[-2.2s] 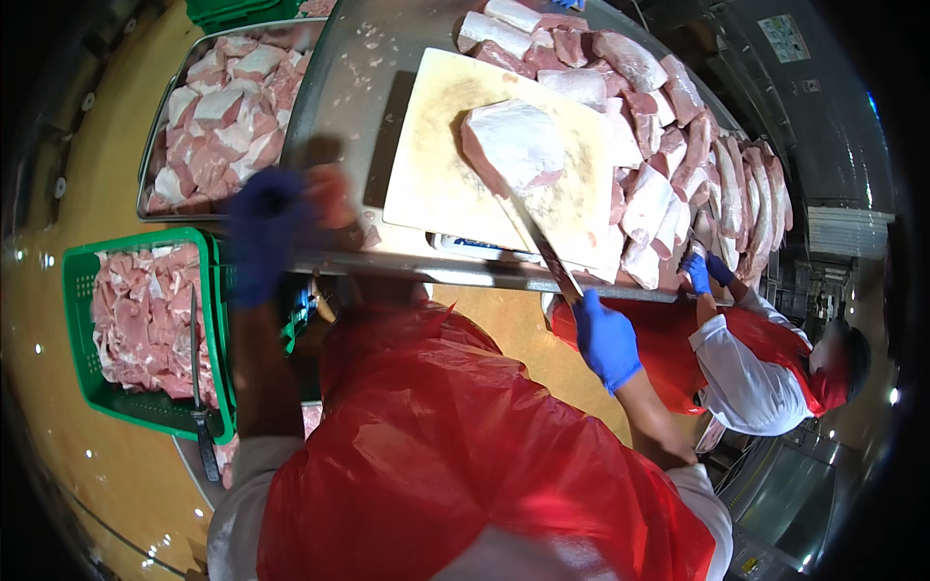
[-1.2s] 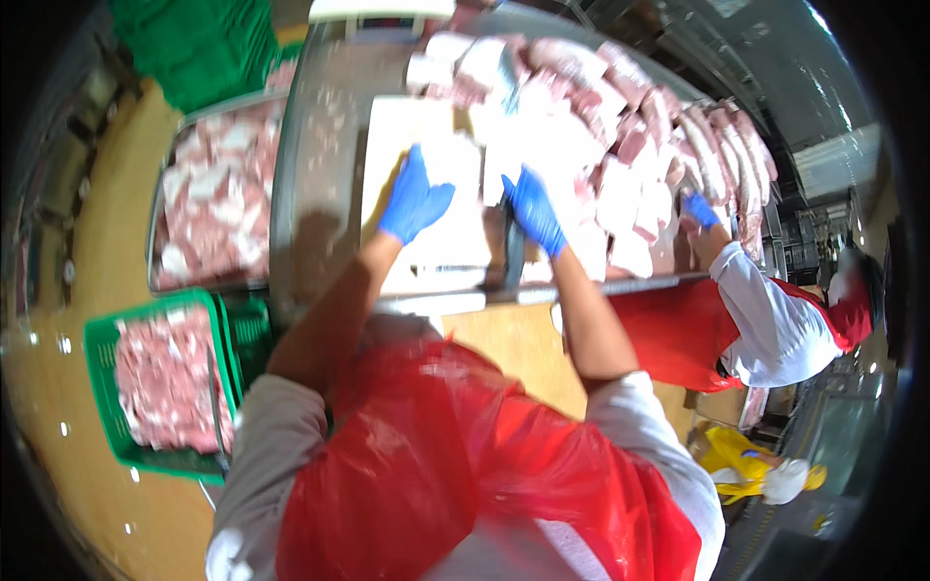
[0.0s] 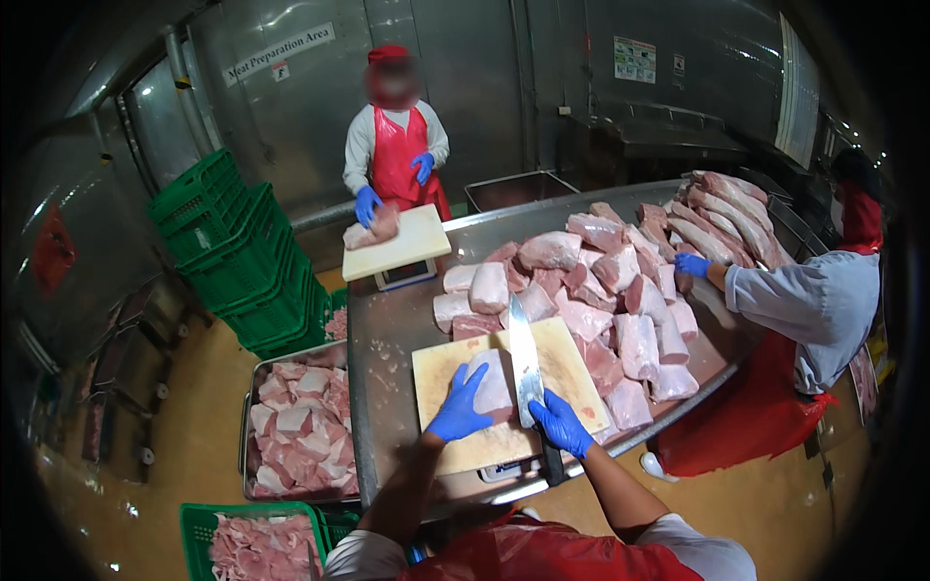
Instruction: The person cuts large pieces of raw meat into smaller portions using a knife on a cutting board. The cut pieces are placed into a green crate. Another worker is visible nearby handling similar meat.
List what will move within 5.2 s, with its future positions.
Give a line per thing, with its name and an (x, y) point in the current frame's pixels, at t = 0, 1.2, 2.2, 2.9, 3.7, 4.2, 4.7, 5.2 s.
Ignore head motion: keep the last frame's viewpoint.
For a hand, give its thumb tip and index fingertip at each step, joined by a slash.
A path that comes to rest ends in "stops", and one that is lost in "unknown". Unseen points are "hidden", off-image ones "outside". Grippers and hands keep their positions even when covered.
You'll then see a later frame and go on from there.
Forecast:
large black-handled knife: (529, 381) (543, 407) (514, 432) (491, 419) (557, 384) (589, 371) (623, 356) (600, 386)
rounded pork chunk with fat cap: (488, 386) (493, 386) (493, 386) (493, 386) (493, 386) (493, 386) (506, 383) (516, 385)
left hand: (495, 421)/(482, 368) (466, 428)/(461, 422) (435, 430)/(434, 425) (469, 431)/(464, 427) (291, 406)/(290, 392) (381, 383)/(380, 372) (519, 404)/(511, 345) (435, 409)/(430, 395)
right hand: (530, 404)/(526, 395) (546, 439)/(547, 429) (549, 458)/(550, 450) (535, 439)/(526, 428) (553, 367)/(551, 364) (588, 382)/(588, 389) (622, 378)/(615, 374) (604, 410)/(603, 412)

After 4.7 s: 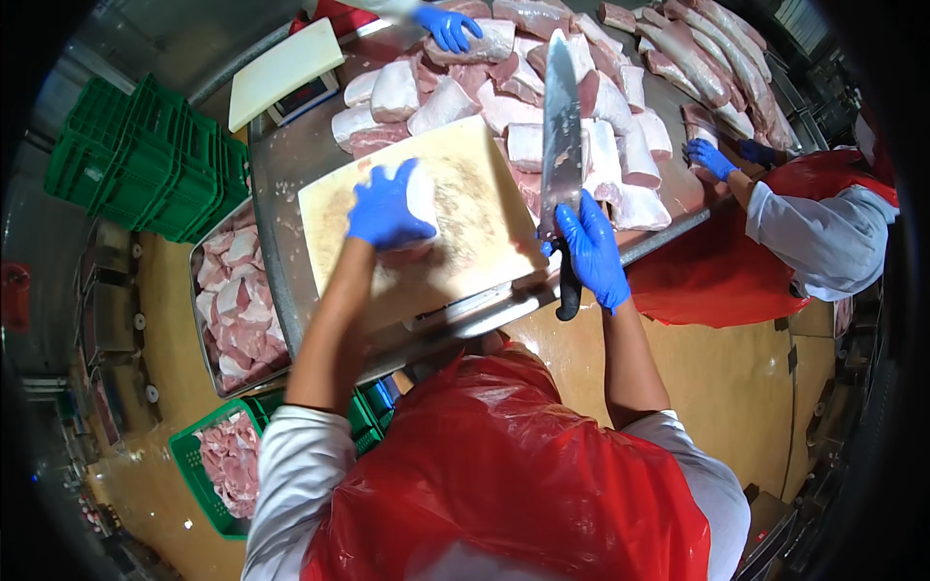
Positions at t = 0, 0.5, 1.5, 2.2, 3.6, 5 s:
large black-handled knife: (562, 174) (532, 212) (513, 218) (562, 181) (431, 206) (559, 204)
rounded pork chunk with fat cap: (407, 211) (419, 213) (419, 213) (430, 199) stops
pink meat trimming: hidden hidden hidden hidden (389, 225) (256, 394)
left hand: (429, 235)/(412, 160) (324, 260)/(318, 242) (347, 226)/(348, 207) (457, 214)/(463, 191) (441, 243)/(432, 243) (249, 420)/(245, 419)
right hand: (560, 207)/(552, 199) (538, 247)/(538, 248) (506, 251)/(512, 234) (565, 219)/(561, 211) (479, 234)/(485, 221) (589, 245)/(593, 236)

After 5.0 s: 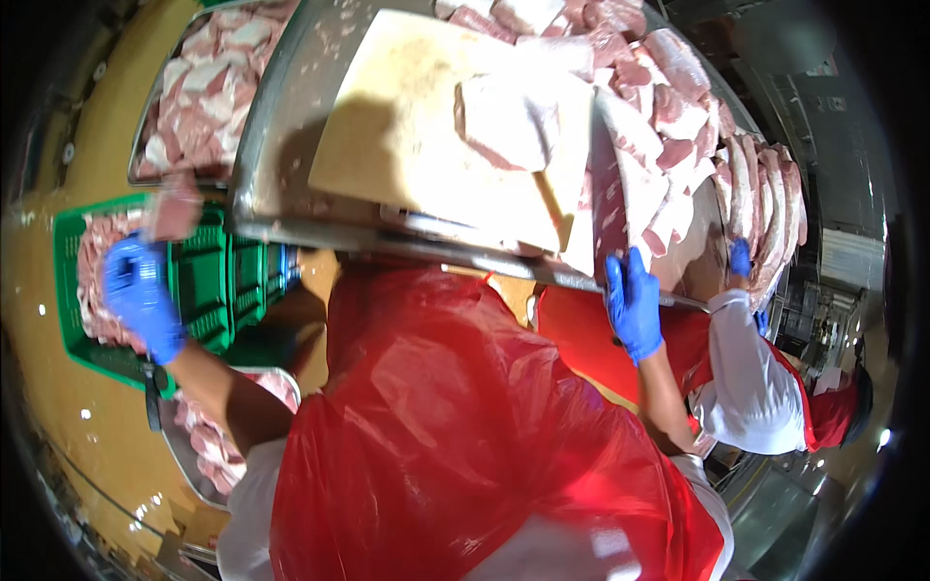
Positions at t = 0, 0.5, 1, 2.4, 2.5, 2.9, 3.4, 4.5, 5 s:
large black-handled knife: (610, 211) (613, 126) (603, 71) (584, 307) (590, 300) (603, 243) (617, 157) (566, 192) (606, 135)
rounded pork chunk with fat cap: (509, 122) (509, 122) (347, 97) hidden hidden hidden hidden hidden hidden
rectangular pork loin piece: hidden hidden hidden (618, 101) (594, 84) (485, 127) (476, 127) stops
left hand: (151, 239)/(148, 236) (241, 126)/(244, 110) (308, 100)/(340, 70) (612, 92)/(615, 92) (591, 72)/(597, 74) (428, 129)/(476, 91) (298, 59)/(303, 42) (447, 79)/(445, 52) (359, 98)/(367, 91)
right hand: (609, 261)/(616, 256) (616, 126)/(598, 113) (592, 114)/(573, 77) (564, 322)/(560, 314) (572, 317)/(566, 308) (593, 266)/(584, 255) (603, 185)/(593, 167) (560, 203)/(552, 187) (587, 157)/(577, 154)

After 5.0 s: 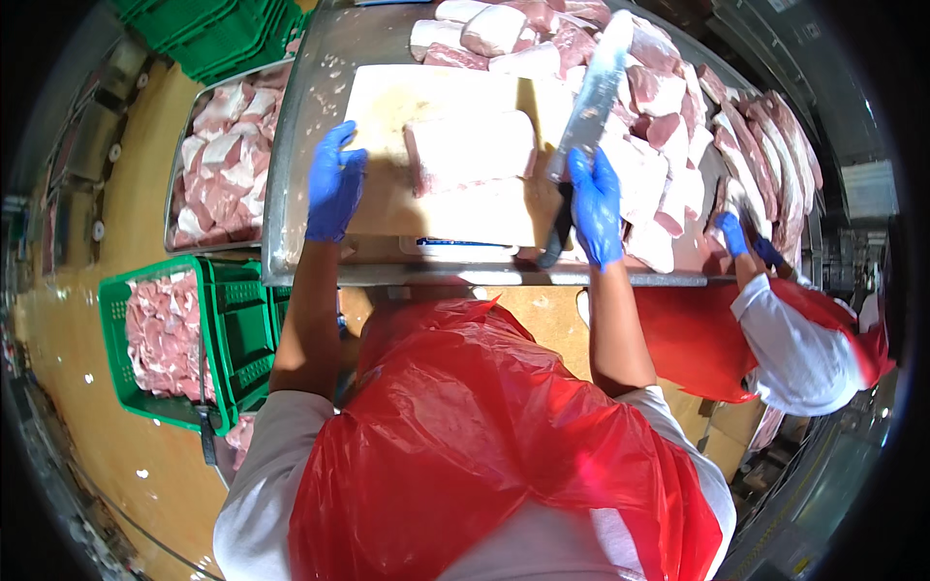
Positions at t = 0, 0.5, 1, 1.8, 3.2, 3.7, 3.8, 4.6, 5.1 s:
large black-handled knife: (584, 131) (419, 147) (475, 206) (550, 160) (486, 179) (621, 131) (633, 135) (639, 233) (660, 310)
rectangular pork loin piece: (469, 153) (469, 153) (469, 153) (469, 153) (469, 153) (479, 134) (481, 136) stops
left hand: (363, 145)/(370, 138) (431, 192)/(424, 199) (414, 205)/(410, 211) (224, 237)/(211, 210) (235, 205)/(232, 198) (490, 142)/(474, 85) (492, 145)/(484, 87) (549, 90)/(544, 53) (610, 93)/(616, 61)
right hand: (572, 155)/(564, 155) (461, 195)/(465, 184) (527, 264)/(521, 247) (541, 176)/(537, 174) (530, 263)/(533, 246) (610, 150)/(610, 148) (623, 161)/(622, 159) (622, 263)/(619, 253) (641, 322)/(633, 322)

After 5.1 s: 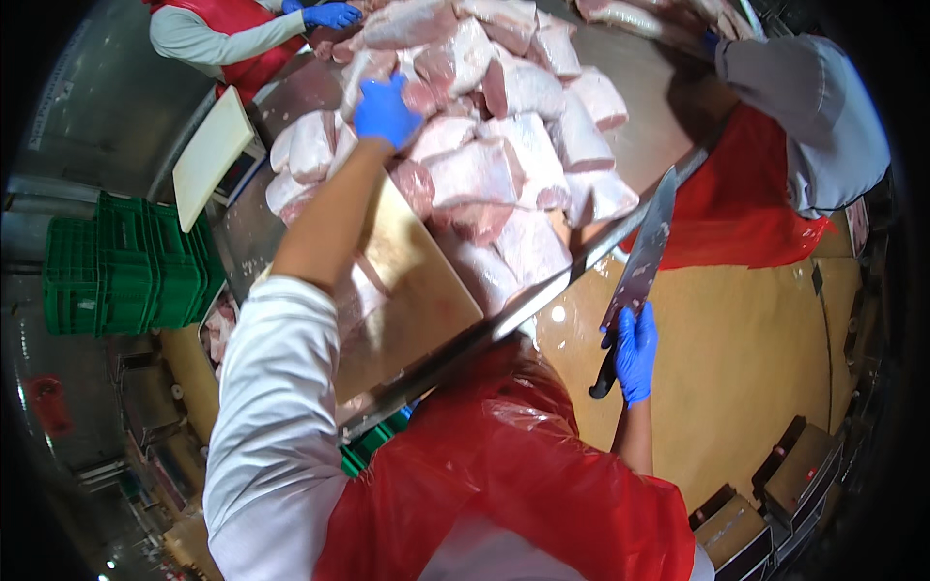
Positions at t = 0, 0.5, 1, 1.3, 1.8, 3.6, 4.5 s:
large black-handled knife: (639, 276) (634, 283) (623, 252) (622, 263) (615, 248) (608, 390) (547, 213)
short pork loin chunk: hidden (362, 93) (362, 93) (362, 93) (351, 109) hidden hidden
left hand: (424, 109)/(400, 75) (408, 171)/(396, 154) (381, 135)/(383, 129) (406, 155)/(393, 137) (334, 89)/(324, 87) (353, 238)/(329, 190) (353, 295)/(293, 298)
right hand: (624, 307)/(618, 309) (624, 316)/(619, 314) (618, 286)/(613, 285) (616, 297)/(613, 298) (609, 288)/(604, 286) (606, 417)/(602, 406) (568, 246)/(569, 246)

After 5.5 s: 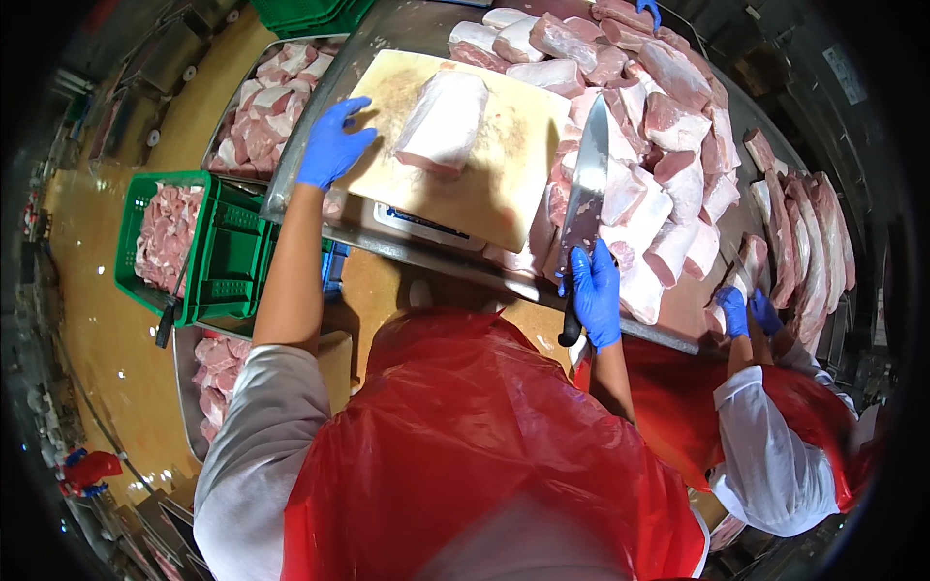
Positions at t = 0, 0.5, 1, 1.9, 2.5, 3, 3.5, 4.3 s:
large black-handled knife: (584, 211) (417, 131) (479, 219) (508, 225) (629, 84) (639, 159) (627, 180) (448, 190)
small meat trimming: hidden hidden (420, 154) (281, 230) hidden hidden hidden hidden
left hand: (379, 131)/(374, 98) (408, 155)/(403, 155) (408, 160)/(403, 162) (280, 236)/(277, 236) (319, 191)/(312, 168) (471, 143)/(422, 94) (399, 136)/(397, 77) (401, 167)/(396, 174)
right hand: (574, 250)/(570, 240) (435, 177)/(446, 168) (513, 263)/(516, 246) (550, 275)/(555, 258) (611, 99)/(616, 84) (602, 203)/(610, 201) (598, 229)/(602, 229) (489, 228)/(487, 212)

